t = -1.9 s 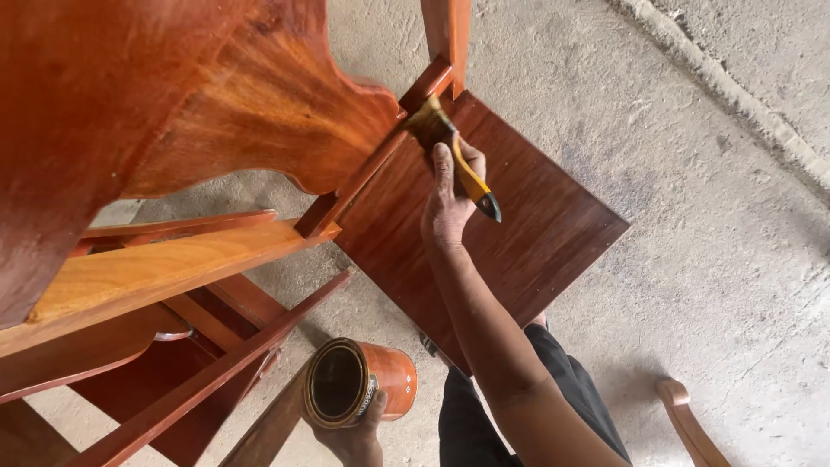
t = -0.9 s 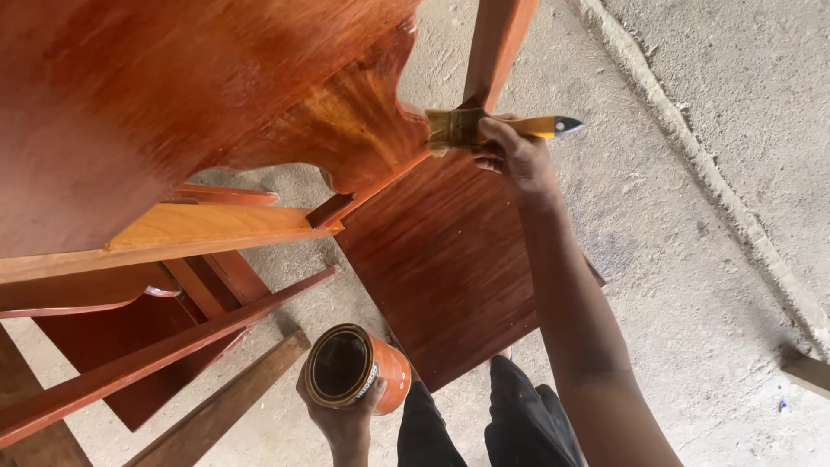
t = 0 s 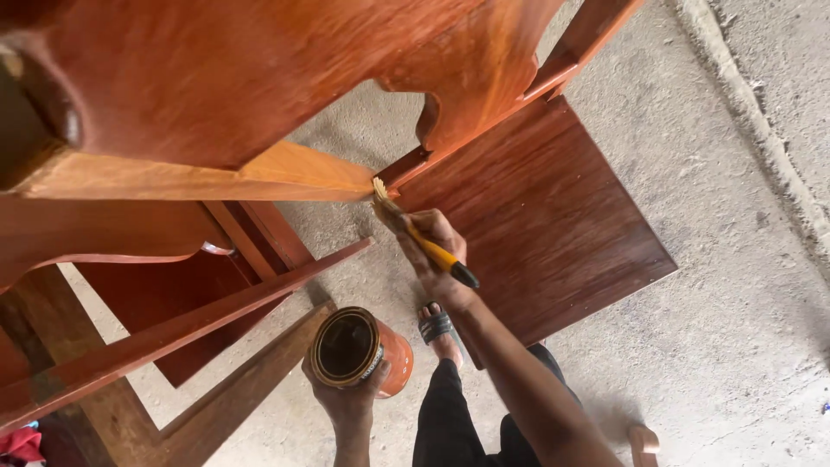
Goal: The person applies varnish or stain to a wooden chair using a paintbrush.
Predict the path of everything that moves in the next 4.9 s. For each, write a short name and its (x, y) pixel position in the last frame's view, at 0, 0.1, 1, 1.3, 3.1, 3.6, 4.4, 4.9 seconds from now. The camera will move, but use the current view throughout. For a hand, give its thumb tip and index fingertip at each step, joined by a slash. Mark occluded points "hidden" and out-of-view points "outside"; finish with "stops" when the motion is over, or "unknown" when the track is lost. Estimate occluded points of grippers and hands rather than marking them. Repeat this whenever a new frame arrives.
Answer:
yellow-handled paintbrush: (421, 239) (429, 232) (431, 220) (494, 185) (523, 80) (538, 116) (624, 91) (652, 158)
open orange varnish can: (362, 352) (359, 352) (348, 351) (349, 350) hidden (349, 308) (412, 299) (429, 351)
left hand: (386, 362)/(320, 337) (382, 362)/(318, 338) (369, 362)/(302, 333) (369, 361)/(304, 331) unknown
right hand: (409, 223)/(413, 217) (418, 222)/(418, 215) (437, 203)/(428, 207) (497, 171)/(489, 170) (515, 49)/(511, 63) (539, 95)/(537, 100) (611, 65)/(605, 73) (629, 148)/(631, 148)

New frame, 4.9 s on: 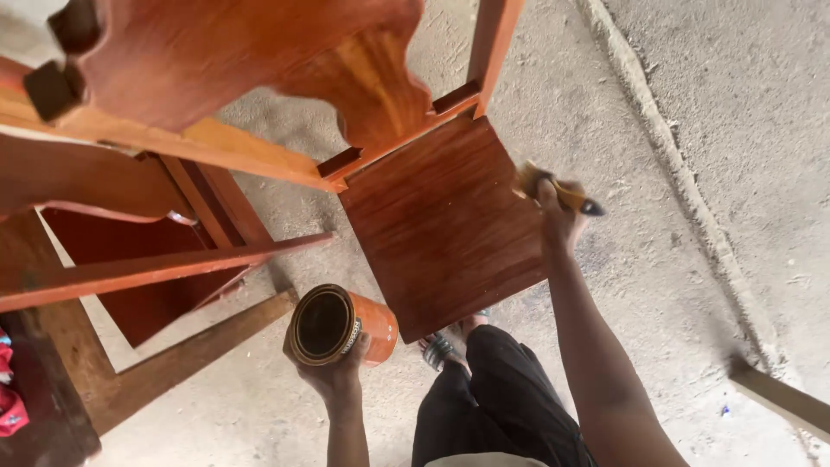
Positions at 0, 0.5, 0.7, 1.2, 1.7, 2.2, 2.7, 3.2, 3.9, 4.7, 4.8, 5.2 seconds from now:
yellow-handled paintbrush: (558, 192) (417, 264) (546, 224) (437, 324) (636, 264) (573, 273) (565, 268) (481, 281) (464, 259) (480, 172) (513, 152) (527, 136)
open orange varnish can: (342, 327) (329, 383) (319, 398) (324, 390) (353, 359) (370, 338) (382, 326) (362, 326) (337, 326) (323, 324) stops
left hand: (365, 332)/(299, 317) (356, 388)/(293, 377) (345, 403)/(282, 394) (346, 398)/(283, 385) (374, 370)/(316, 351) (391, 348)/(333, 327) (404, 340)/(343, 312) (386, 341)/(324, 309) (359, 342)/(300, 306) (344, 337)/(284, 311) (342, 338)/(282, 314) (339, 340)/(279, 318)
right hand: (540, 182)/(543, 182) (414, 267)/(418, 258) (535, 219)/(541, 225) (432, 324)/(431, 320) (617, 256)/(621, 259) (575, 269)/(579, 273) (559, 259)/(561, 263) (507, 275)/(507, 269) (468, 260)/(469, 256) (475, 163)/(475, 167) (501, 143)/(504, 148) (516, 126)/(517, 130)

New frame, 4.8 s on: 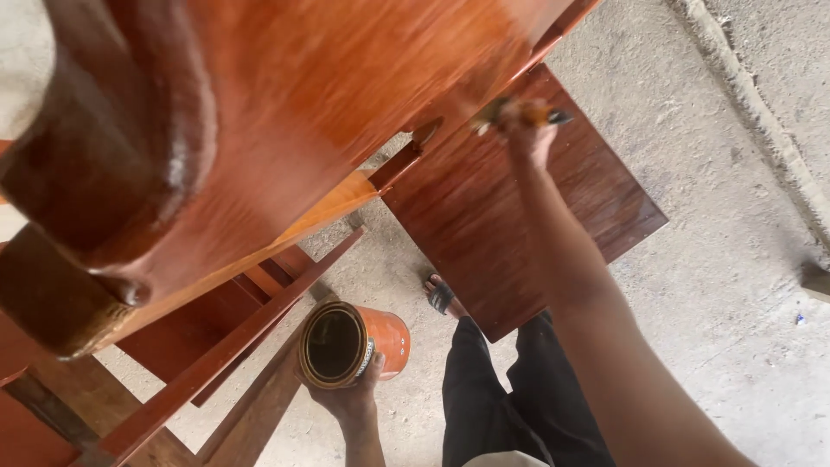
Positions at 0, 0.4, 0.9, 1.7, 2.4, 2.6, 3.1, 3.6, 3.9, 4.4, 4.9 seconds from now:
yellow-handled paintbrush: (521, 115) (533, 95) (440, 167) (395, 251) (378, 213) (370, 206) (310, 259) (272, 281) (577, 11) (470, 136) (520, 122)
open orange varnish can: (354, 344) (349, 347) (359, 349) (335, 368) (313, 397) (316, 400) (327, 388) (338, 373) (360, 356) (390, 322) (403, 325)
left hand: (379, 355)/(306, 340) (376, 357)/(303, 346) (383, 355)/(310, 343) (363, 372)/(293, 371) (344, 396)/(276, 402) (344, 398)/(277, 405) (356, 387)/(280, 394) (366, 369)/(285, 375) (388, 357)/(304, 358) (418, 329)/(336, 324) (431, 329)/(349, 323)
right hand: (508, 107)/(511, 112) (519, 85)/(521, 90) (420, 169)/(425, 162) (393, 247)/(387, 237) (362, 200)/(374, 200) (355, 192)/(368, 195) (262, 235)/(262, 222) (245, 235)/(258, 239) (524, 20)/(545, 13) (463, 120)/(487, 100) (504, 109)/(504, 112)

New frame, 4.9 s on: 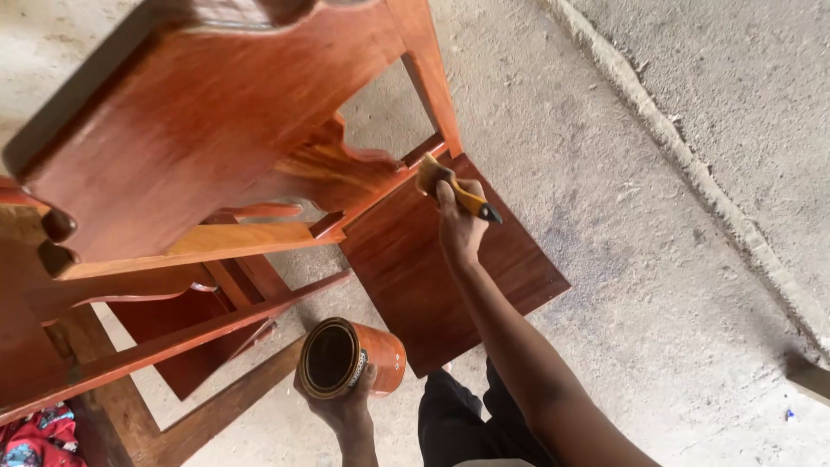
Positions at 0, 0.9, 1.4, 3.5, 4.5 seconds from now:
yellow-handled paintbrush: (456, 192) (447, 147) (531, 328) (550, 329) (503, 413)
open orange varnish can: (351, 359) (357, 391) (352, 431) (371, 451) (351, 433)
left hand: (373, 365)/(308, 355) (382, 392)/(317, 393) (378, 432)/(316, 432) (380, 430)/outside (371, 420)/(334, 450)
right hand: (441, 182)/(444, 183) (433, 146)/(435, 144) (531, 339)/(528, 341) (548, 332)/(545, 326) (492, 417)/(491, 407)

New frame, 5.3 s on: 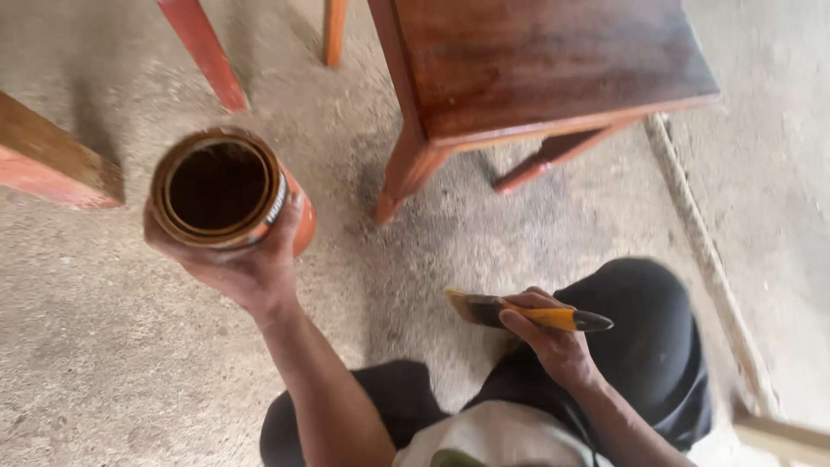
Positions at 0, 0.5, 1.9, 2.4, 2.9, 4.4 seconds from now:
yellow-handled paintbrush: (529, 315) (621, 146) (576, 161) (629, 140) (621, 153) (704, 32)
open orange varnish can: (231, 195) (254, 210) (290, 259) (284, 275) (292, 263) (299, 291)
left hand: (284, 196)/(157, 200) (307, 212)/(181, 214) (348, 256)/(217, 256) (336, 267)/(199, 279) (331, 255)/(217, 246) (357, 281)/(277, 291)
right hand: (507, 313)/(502, 301) (618, 144)/(610, 139) (573, 160)/(573, 150) (621, 134)/(618, 133) (636, 143)/(619, 139) (690, 25)/(714, 31)

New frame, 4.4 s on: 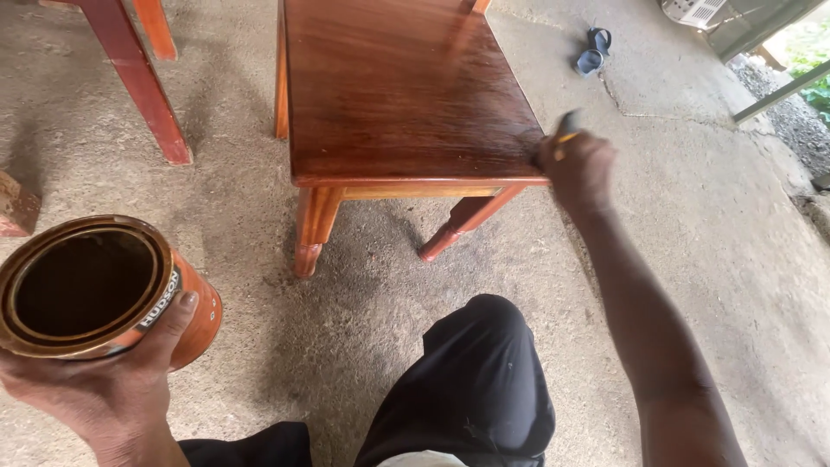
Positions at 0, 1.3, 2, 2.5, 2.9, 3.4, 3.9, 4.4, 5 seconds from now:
yellow-handled paintbrush: (563, 143) (550, 121) (525, 143) (320, 107) (383, 104) (363, 93) (439, 113) (467, 163) (436, 244)
open orange varnish can: (110, 292) (100, 287) (92, 298) (43, 311) (2, 316) (33, 302) (60, 301) (53, 293) (54, 289)
left hand: (192, 297)/(79, 284) (191, 296)/(20, 293) (178, 296)/outside (152, 307)/outside (122, 307)/outside (141, 302)/outside (162, 304)/outside (161, 299)/outside (160, 294)/outside
right hand: (552, 136)/(570, 143) (543, 125)/(558, 130) (509, 141)/(522, 148) (286, 106)/(296, 92) (355, 107)/(367, 103) (337, 94)/(346, 85) (411, 112)/(418, 115) (443, 154)/(456, 160) (410, 229)/(423, 233)

